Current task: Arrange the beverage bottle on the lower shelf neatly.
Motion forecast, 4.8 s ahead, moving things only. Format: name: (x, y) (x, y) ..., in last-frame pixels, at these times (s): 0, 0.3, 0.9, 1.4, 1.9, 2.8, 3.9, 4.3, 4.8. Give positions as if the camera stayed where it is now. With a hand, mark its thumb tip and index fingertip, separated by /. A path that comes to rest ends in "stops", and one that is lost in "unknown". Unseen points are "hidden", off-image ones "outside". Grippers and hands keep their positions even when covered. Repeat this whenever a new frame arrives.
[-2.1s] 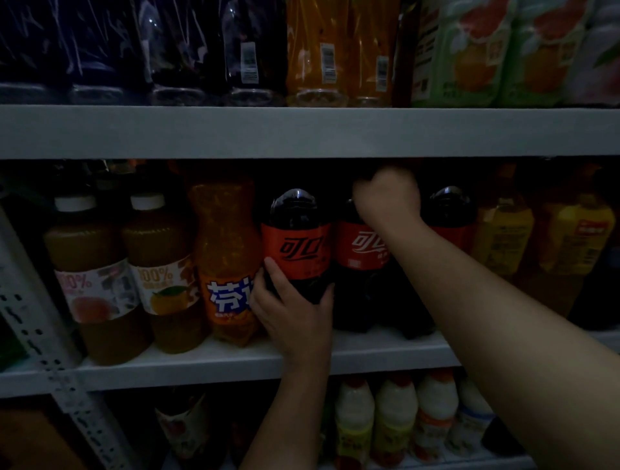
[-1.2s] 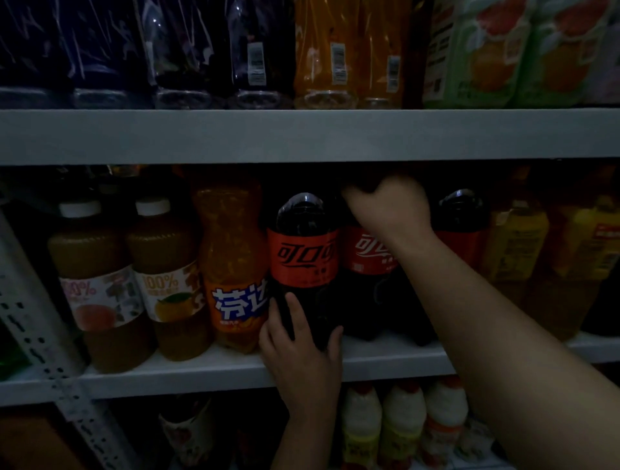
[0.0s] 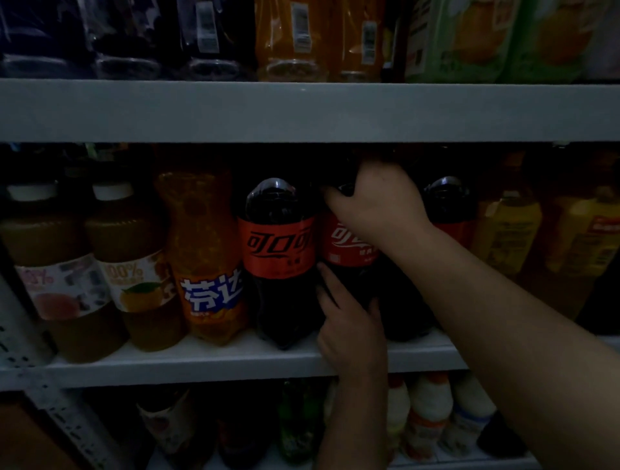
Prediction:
large cola bottle, red label with black lettering: (441, 244) (441, 244) (441, 244) (441, 244) (432, 252) (423, 250) stops
large yellow-label tea bottle: (503, 240) (503, 240) (503, 240) (503, 240) (503, 240) (503, 240) (508, 239) (517, 237) (524, 237)
left hand: (379, 297)/(317, 265) (371, 288)/(321, 280) (363, 293)/(332, 281) (374, 310)/(356, 296) (464, 328)/(407, 278) (458, 370)/(448, 320) (502, 350)/(471, 291) (532, 361)/(490, 297) (539, 366)/(531, 314)
right hand: (322, 175)/(344, 165) (328, 169)/(352, 170) (359, 164)/(359, 176) (450, 228)/(487, 208) (398, 197)/(460, 173) (423, 204)/(429, 169) (471, 224)/(539, 181) (487, 222)/(523, 182) (521, 214)/(538, 195)

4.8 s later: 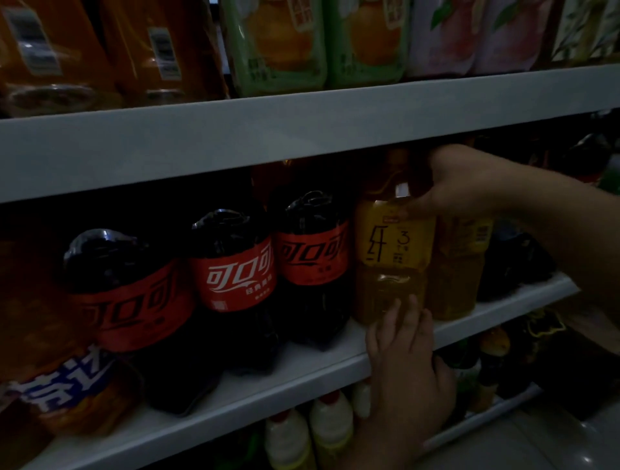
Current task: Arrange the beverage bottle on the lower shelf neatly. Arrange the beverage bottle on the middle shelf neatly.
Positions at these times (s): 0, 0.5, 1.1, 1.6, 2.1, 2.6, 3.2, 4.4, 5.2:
large yellow-label tea bottle: (393, 242) (401, 240) (395, 244) (386, 241) (383, 239) (382, 242) (382, 242) (384, 244) (373, 245)
large yellow-label tea bottle: (463, 237) (462, 231) (460, 231) (448, 235) (446, 236) (447, 232) (452, 229) (463, 223) (463, 223)
left hand: (441, 358)/(428, 306) (428, 315)/(402, 255) (426, 329)/(391, 273) (424, 339)/(395, 283) (432, 351)/(399, 296) (459, 356)/(448, 309) (464, 362)/(451, 307) (411, 350)/(361, 296) (288, 329)/(296, 306)
right hand: (395, 213)/(406, 191) (447, 180)/(487, 168) (442, 162)/(446, 143) (443, 152)/(452, 134) (459, 147)/(486, 138) (425, 204)/(482, 159) (425, 270)/(479, 234) (378, 172)/(392, 168) (359, 212)/(354, 201)

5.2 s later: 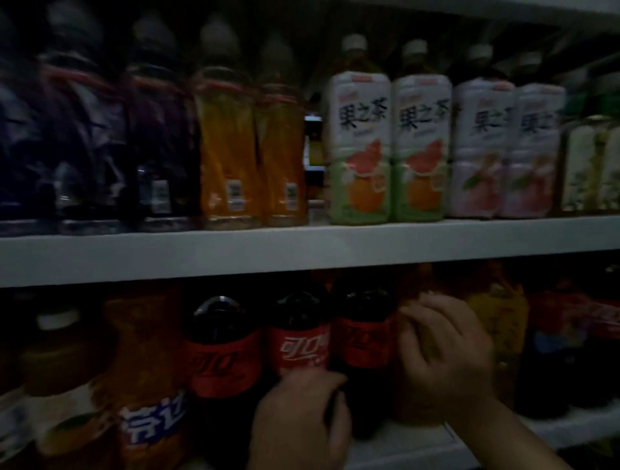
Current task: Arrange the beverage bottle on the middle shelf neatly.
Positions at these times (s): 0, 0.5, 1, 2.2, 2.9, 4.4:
orange sports drink bottle: (227, 141) (227, 141) (227, 141) (214, 99) (216, 81) (234, 57)
orange sports drink bottle: (281, 145) (281, 145) (281, 145) (281, 145) (279, 140) (290, 111)
left hand: (350, 400)/(355, 382) (136, 223)/(130, 233) (114, 215)/(133, 242) (145, 41)/(147, 46) (227, 50)/(205, 61) (236, 69)/(216, 69)
right hand: (411, 311)/(407, 302) (251, 263)/(276, 225) (242, 231)/(276, 258) (198, 35)/(221, 68) (283, 63)/(295, 62) (277, 40)/(298, 78)

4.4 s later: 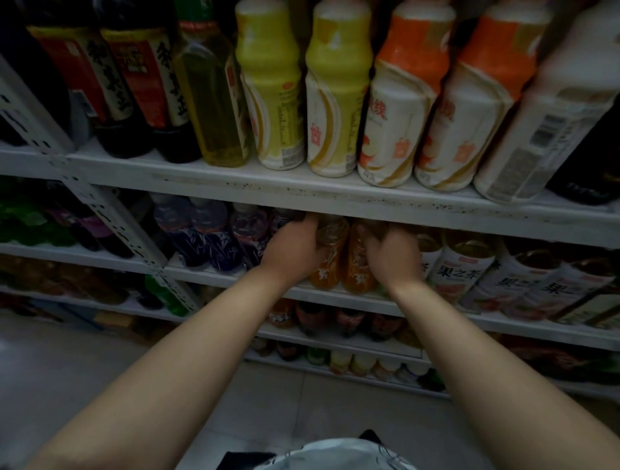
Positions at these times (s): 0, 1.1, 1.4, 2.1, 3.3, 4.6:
orange sports drink bottle: (329, 252) (276, 252) stops
orange sports drink bottle: (360, 257) (272, 248) stops
purple sports drink bottle: (284, 223) (277, 246) (266, 247) (277, 248) (242, 238) (242, 238)
purple sports drink bottle: (252, 235) (246, 233) (238, 237) (238, 240) (190, 239) (190, 239)
left hand: (330, 244)/(319, 216) (254, 228)/(237, 212) (246, 224)/(235, 205) (257, 230)/(260, 208) (171, 223)/(154, 203) (182, 216)/(183, 201)
right hand: (361, 222)/(372, 232) (271, 214)/(288, 210) (251, 213)/(277, 201) (277, 217)/(286, 211) (189, 211)/(201, 203) (189, 209)/(206, 197)

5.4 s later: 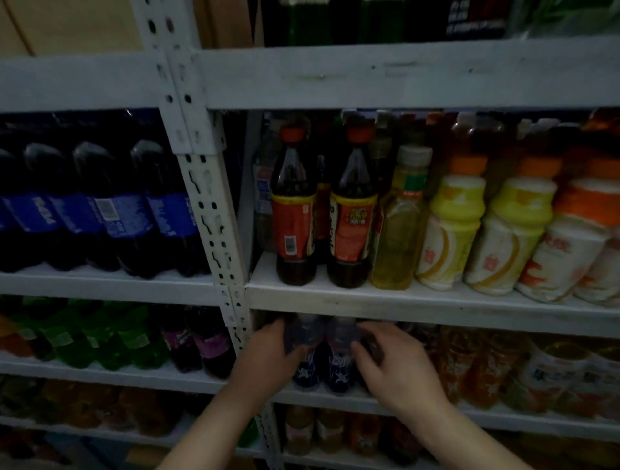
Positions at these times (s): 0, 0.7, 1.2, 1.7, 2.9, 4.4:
dark herbal tea bottle with red cap: (353, 210) (351, 214) (338, 215) (345, 215) stops
left hand: (309, 341)/(301, 325) (309, 212)/(267, 186) (300, 239)/(277, 208) (314, 244)/(289, 205) (422, 291)/(394, 250) (417, 269)/(378, 239)
right hand: (349, 343)/(349, 325) (331, 177)/(368, 150) (313, 197)/(327, 163) (320, 195)/(331, 162) (407, 163)/(388, 148) (440, 163)/(451, 150)

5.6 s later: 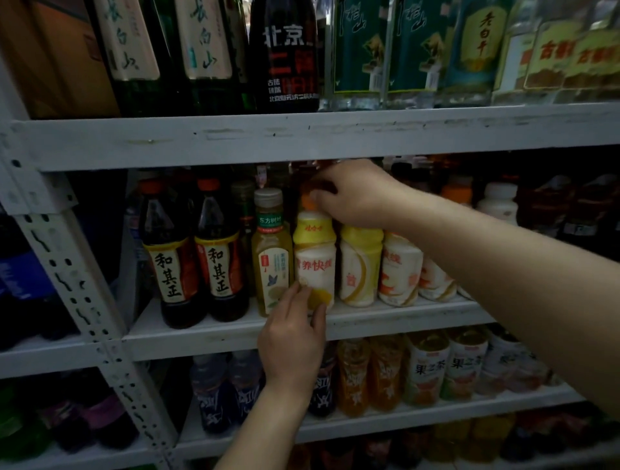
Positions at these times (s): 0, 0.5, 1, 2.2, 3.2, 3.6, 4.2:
yellow and white milk drink bottle: (315, 252) (316, 251) (319, 252) (330, 261) stops
yellow and white milk drink bottle: (360, 252) (360, 249) (369, 250) (375, 251) (378, 252) (376, 253) (384, 251)
orange and white milk drink bottle: (402, 254) (402, 254) (402, 254) (402, 254) (402, 254) (414, 249) (410, 246)
orange and white milk drink bottle: (442, 254) (442, 254) (442, 254) (471, 243) (465, 243) stops
left hand: (322, 312)/(308, 294) (327, 304)/(308, 290) (334, 300)/(314, 288) (380, 202)/(367, 184) (385, 201)/(376, 191) (379, 202)/(372, 188) (379, 200)/(373, 183)
right hand: (310, 191)/(308, 185) (348, 191)/(357, 190) (366, 184)/(364, 180) (436, 193)/(452, 192) (441, 195)/(425, 185) (420, 185)/(435, 184) (404, 193)/(406, 181)

